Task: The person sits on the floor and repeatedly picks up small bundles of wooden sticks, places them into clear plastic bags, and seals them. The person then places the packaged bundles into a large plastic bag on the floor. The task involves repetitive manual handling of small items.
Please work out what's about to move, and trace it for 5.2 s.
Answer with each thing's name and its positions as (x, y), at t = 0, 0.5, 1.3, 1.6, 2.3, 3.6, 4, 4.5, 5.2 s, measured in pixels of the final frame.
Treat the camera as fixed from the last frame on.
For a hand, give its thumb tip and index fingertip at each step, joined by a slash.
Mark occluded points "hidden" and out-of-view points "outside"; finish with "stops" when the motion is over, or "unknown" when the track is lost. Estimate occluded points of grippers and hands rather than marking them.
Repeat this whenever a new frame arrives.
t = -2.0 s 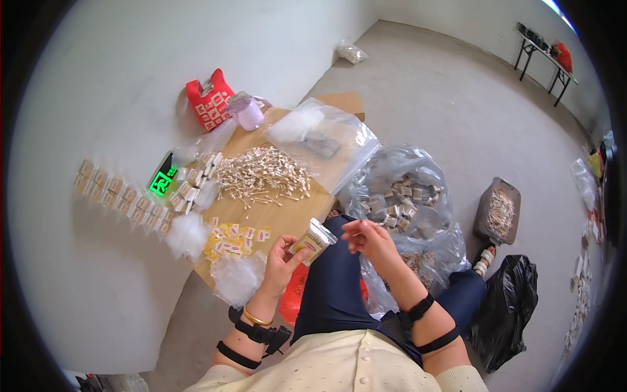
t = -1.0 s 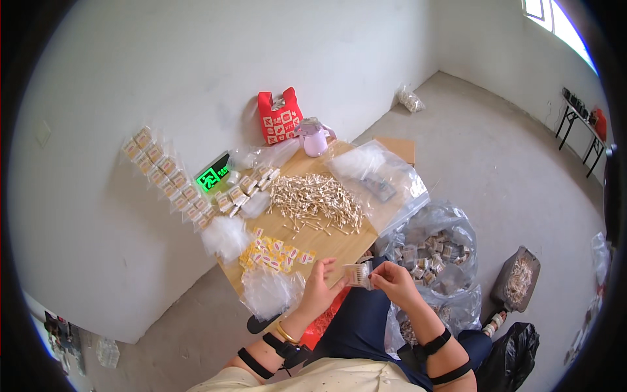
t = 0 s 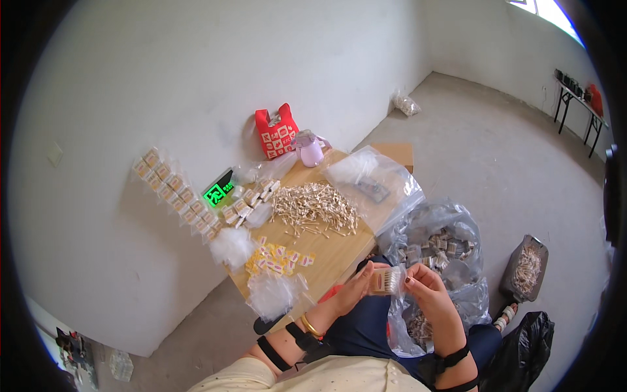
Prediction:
bundle of cotton swabs: (385, 281) (403, 274) (412, 269) (429, 271) (418, 274) (394, 276) (472, 307) (444, 302) hidden
small clear plastic bag: (389, 280) (401, 274) (406, 268) (408, 268) (280, 289) hidden hidden hidden hidden
yellow paper label: hidden (403, 274) (413, 270) (429, 271) (418, 274) (321, 263) hidden hidden hidden
left hand: (369, 258)/(387, 272) (392, 258)/(395, 266) (398, 246)/(397, 263) (396, 249)/(394, 264) (281, 291)/(270, 279) (333, 259)/(331, 264) (286, 254)/(277, 242) (394, 263)/(393, 251) (385, 270)/(389, 268)
right hand: (409, 277)/(409, 278) (420, 261)/(423, 260) (434, 258)/(423, 267) (450, 258)/(438, 264) (436, 259)/(425, 269) (408, 259)/(403, 267) (488, 297)/(479, 304) (449, 296)/(452, 298) (421, 273)/(423, 259)

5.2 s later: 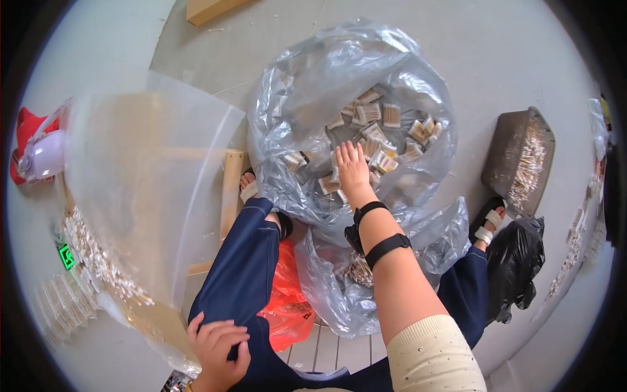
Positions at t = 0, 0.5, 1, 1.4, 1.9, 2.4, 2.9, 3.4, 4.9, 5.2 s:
handful of cotton swab packets: hidden hidden hidden hidden hidden (376, 180) (375, 190) (375, 192) (152, 331) (146, 309)
right hand: (342, 171)/(339, 146) (358, 175)/(366, 154) (357, 172)/(353, 144) (372, 172)/(378, 151) (391, 171)/(400, 157) (416, 197)/(421, 185) (401, 187)/(422, 175) (376, 186)/(387, 174) (152, 346)/(135, 318) (150, 312)/(135, 284)

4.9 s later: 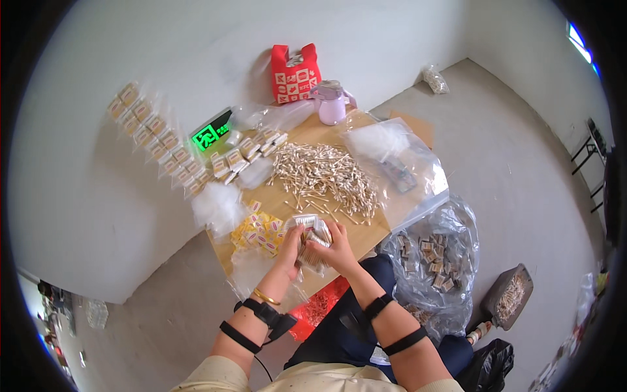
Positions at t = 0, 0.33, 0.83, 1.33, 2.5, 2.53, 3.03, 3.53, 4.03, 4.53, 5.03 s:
handful of cotton swab packets: (310, 240) (303, 230) stops
bundle of cotton swabs: hidden hidden (327, 221) (345, 233) (428, 324) (429, 329) (445, 324) (458, 324) (477, 323) (481, 332) (464, 319)
small clear plastic bag: hidden hidden (327, 221) (345, 233) (429, 321) (430, 326) (449, 326) (456, 323) (470, 318) (467, 329) (274, 279)
yellow paper label: hidden hidden (327, 220) (345, 233) hidden hidden (440, 322) (459, 325) (478, 324) (481, 333) (466, 320)
left hand: (300, 225)/(307, 226) (283, 214)/(279, 215) (305, 263)/(305, 239) (344, 242)/(346, 241) (434, 327)/(427, 328) (433, 329)/(426, 330) (435, 305)/(439, 314) (459, 307)/(442, 309) (468, 302)/(457, 312) (470, 317)/(458, 320) (266, 269)/(270, 272)
right hand: (308, 245)/(321, 221) (314, 232)/(332, 211) (328, 237)/(344, 220) (352, 251)/(364, 232) (427, 330)/(430, 331) (432, 331)/(434, 332) (473, 334)/(466, 329) (487, 319)/(479, 318) (499, 321)/(484, 316) (503, 330)/(490, 328) (488, 317)/(477, 317)

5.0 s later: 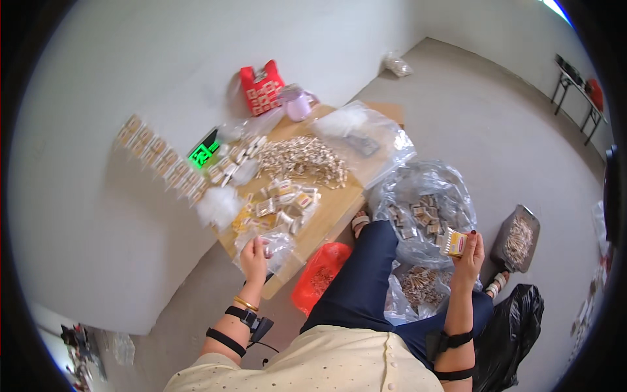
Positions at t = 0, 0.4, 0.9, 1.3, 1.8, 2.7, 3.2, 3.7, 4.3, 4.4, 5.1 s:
bundle of cotton swabs: (454, 243) (436, 243) (428, 243) (408, 251) (429, 268) hidden hidden hidden hidden hidden hidden
yellow paper label: (456, 243) (438, 243) (429, 243) (408, 250) (385, 240) (249, 210) hidden hidden hidden hidden hidden
bundle of cotton swabs: hidden hidden hidden hidden hidden (271, 208) (272, 194) (372, 233) (401, 233) (402, 234) (410, 237)
small clear plastic bag: hidden hidden hidden hidden hidden (271, 208) (272, 194) (375, 231) (403, 230) (404, 230) (415, 239)
left hand: (264, 237)/(270, 242) (287, 265)/(268, 248) (279, 257)/(263, 242) (404, 258)/(398, 239) (377, 237)/(375, 236) (273, 213)/(267, 197) (276, 189)/(275, 187) (373, 236)/(371, 225) (399, 236)/(393, 242) (400, 237)/(393, 242) (392, 215)/(404, 234)
right hand: (477, 235)/(466, 239) (456, 230)/(445, 234) (445, 230)/(435, 233) (424, 235)/(420, 241) (445, 256)/(441, 261) (436, 284)/(439, 283) (421, 254)/(424, 254) (390, 234)/(390, 232) (403, 247)/(407, 247) (404, 247)/(407, 248) (445, 240)/(439, 240)

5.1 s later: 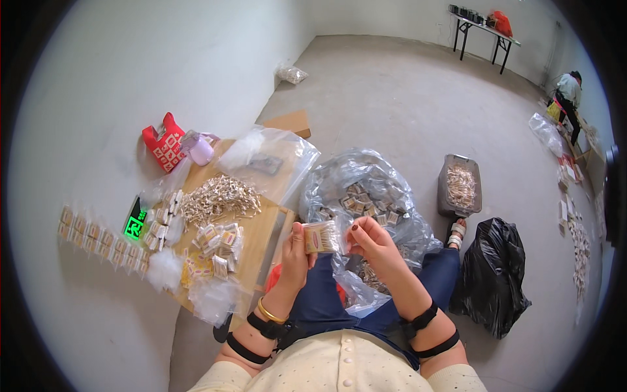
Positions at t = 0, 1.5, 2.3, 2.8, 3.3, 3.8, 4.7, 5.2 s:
bundle of cotton swabs: (321, 237) (338, 230) (359, 224) (397, 228) (355, 236) (279, 265) (353, 235) (403, 255)
small clear plastic bag: (327, 237) (332, 231) (337, 225) (234, 251) (215, 297) hidden hidden hidden
yellow paper label: hidden (340, 230) (360, 224) (398, 227) (355, 235) (276, 265) (187, 271) hidden
left hand: (295, 224)/(318, 236) (323, 216)/(316, 227) (326, 216)/(320, 226) (225, 250)/(225, 253) (233, 299)/(215, 287) (282, 271)/(259, 249) (189, 271)/(184, 270) (256, 270)/(257, 265)
right hand: (355, 227)/(351, 229) (358, 212)/(351, 217) (379, 203)/(369, 211) (411, 213)/(403, 218) (367, 214)/(362, 224) (279, 242)/(283, 247) (356, 217)/(355, 226) (409, 244)/(410, 249)

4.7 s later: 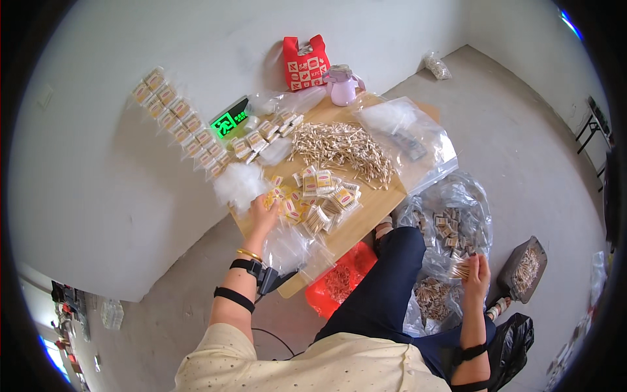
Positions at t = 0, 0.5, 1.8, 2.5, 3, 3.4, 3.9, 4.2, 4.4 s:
bundle of cotton swabs: (462, 269) (467, 304) hidden hidden hidden hidden hidden hidden hidden
packet of cotton swabs: hidden hidden (422, 242) (473, 282) (489, 289) (487, 288) (492, 270) (492, 263) (490, 269)
left hand: (274, 202)/(267, 197) (363, 249)/(366, 244) (419, 234)/(410, 226) (475, 277)/(469, 279) (489, 259)/(482, 274) (498, 272)/(491, 272) (493, 238)/(482, 250) (491, 234)/(477, 240) (490, 238)/(475, 248)
right hand: (475, 255)/(469, 262) (479, 299)/(475, 304) (440, 253)/(438, 255) (470, 292)/(474, 294) (505, 299)/(498, 301) (511, 280)/(507, 275) (519, 276)/(513, 271) stops

